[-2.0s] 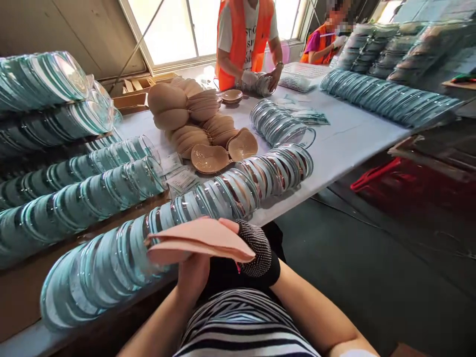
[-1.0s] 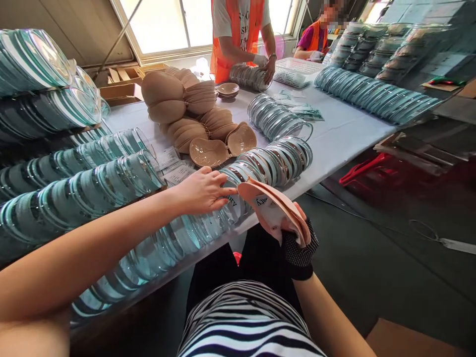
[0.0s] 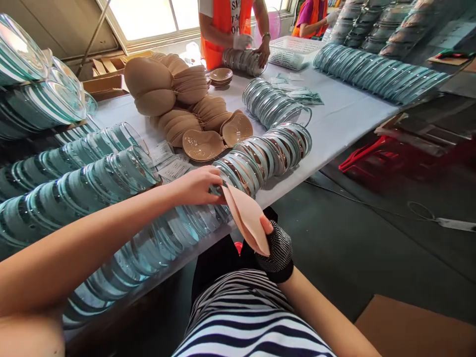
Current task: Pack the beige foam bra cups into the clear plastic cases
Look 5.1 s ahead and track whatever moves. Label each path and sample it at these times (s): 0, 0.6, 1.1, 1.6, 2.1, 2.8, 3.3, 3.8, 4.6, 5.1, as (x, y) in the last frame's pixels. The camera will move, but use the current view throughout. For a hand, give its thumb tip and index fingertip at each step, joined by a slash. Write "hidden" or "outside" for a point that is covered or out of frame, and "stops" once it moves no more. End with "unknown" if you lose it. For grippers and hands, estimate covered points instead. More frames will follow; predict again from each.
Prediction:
folded beige foam bra cup pair: (247, 218) (225, 189) (227, 188) (227, 190) (226, 186) (228, 187) (223, 185) hidden hidden hidden
row of clear plastic cases filled with bra cups: (264, 157) (264, 157) (264, 157) (264, 157) (264, 157) (264, 157) (264, 157) (262, 151) (272, 164) (263, 184)
row of empty clear plastic cases: (145, 253) (145, 253) (145, 253) (145, 253) (145, 253) (145, 253) (145, 253) (119, 240) (188, 176) (188, 176)
left hand: (224, 198)/(221, 193) (222, 199)/(227, 158) (221, 198)/(225, 158) (221, 200)/(230, 163) (224, 194)/(231, 167) (228, 183)/(224, 188) (220, 174)/(224, 170) (192, 221)/(196, 181) (262, 223)/(274, 202) (273, 206)/(276, 166)
right hand: (251, 235)/(253, 212) (235, 203)/(236, 181) (236, 200)/(239, 195) (235, 202)/(235, 196) (237, 200)/(233, 197) (233, 194)/(232, 204) (219, 200)/(226, 202) (226, 175)/(222, 170) (261, 137)/(255, 138) (267, 123)/(266, 119)

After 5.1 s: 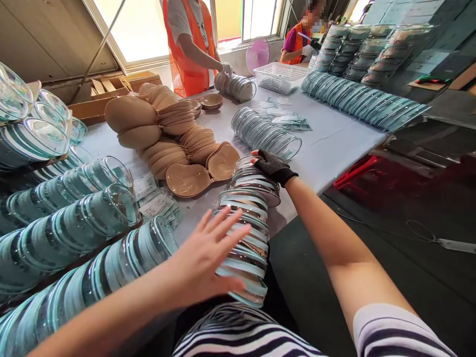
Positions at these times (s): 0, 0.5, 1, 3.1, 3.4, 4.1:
row of clear plastic cases filled with bra cups: (247, 226) (246, 235) (241, 244) (237, 239) (237, 236) (234, 243)
left hand: (247, 282)/(253, 226) (249, 219)/(226, 191) (246, 165)/(245, 168) (242, 178)/(247, 167) (242, 179)/(248, 169) (238, 172)/(244, 171)
right hand: (251, 160)/(250, 154) (246, 167)/(246, 157) (263, 187)/(261, 186) unknown

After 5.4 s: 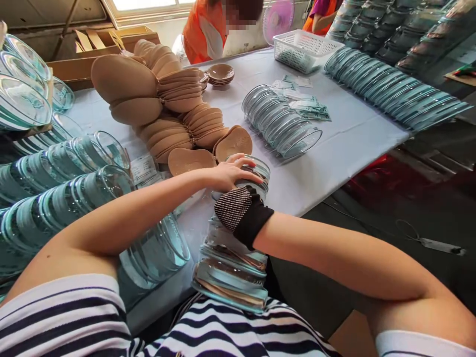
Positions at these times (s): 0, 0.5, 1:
row of clear plastic cases filled with bra cups: (237, 238) (241, 233) (240, 225)
left hand: (248, 197)/(261, 184) (243, 198)/(258, 182) (238, 296)/(263, 271)

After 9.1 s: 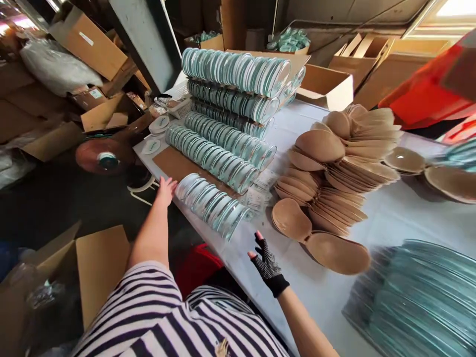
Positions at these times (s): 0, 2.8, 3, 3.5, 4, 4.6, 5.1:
row of empty clear plastic cases: (210, 205) (248, 253) (247, 261) stops
glossy beige foam bra cup pair: (316, 240) (305, 237) (303, 238) (302, 248) (308, 248) (300, 251) (261, 313)
left hand: (159, 176)/(173, 177) (211, 233)/(216, 215) (217, 230)/(222, 217) (293, 236)/(305, 231) (307, 240)/(315, 233) (312, 238)/(308, 233) (284, 272)/(280, 267)
right hand: (249, 250)/(254, 231) (330, 247)/(344, 242) (323, 244)/(332, 240) (330, 250)/(339, 237) (336, 248)/(335, 242) (314, 244)/(318, 239) (302, 285)/(296, 264)

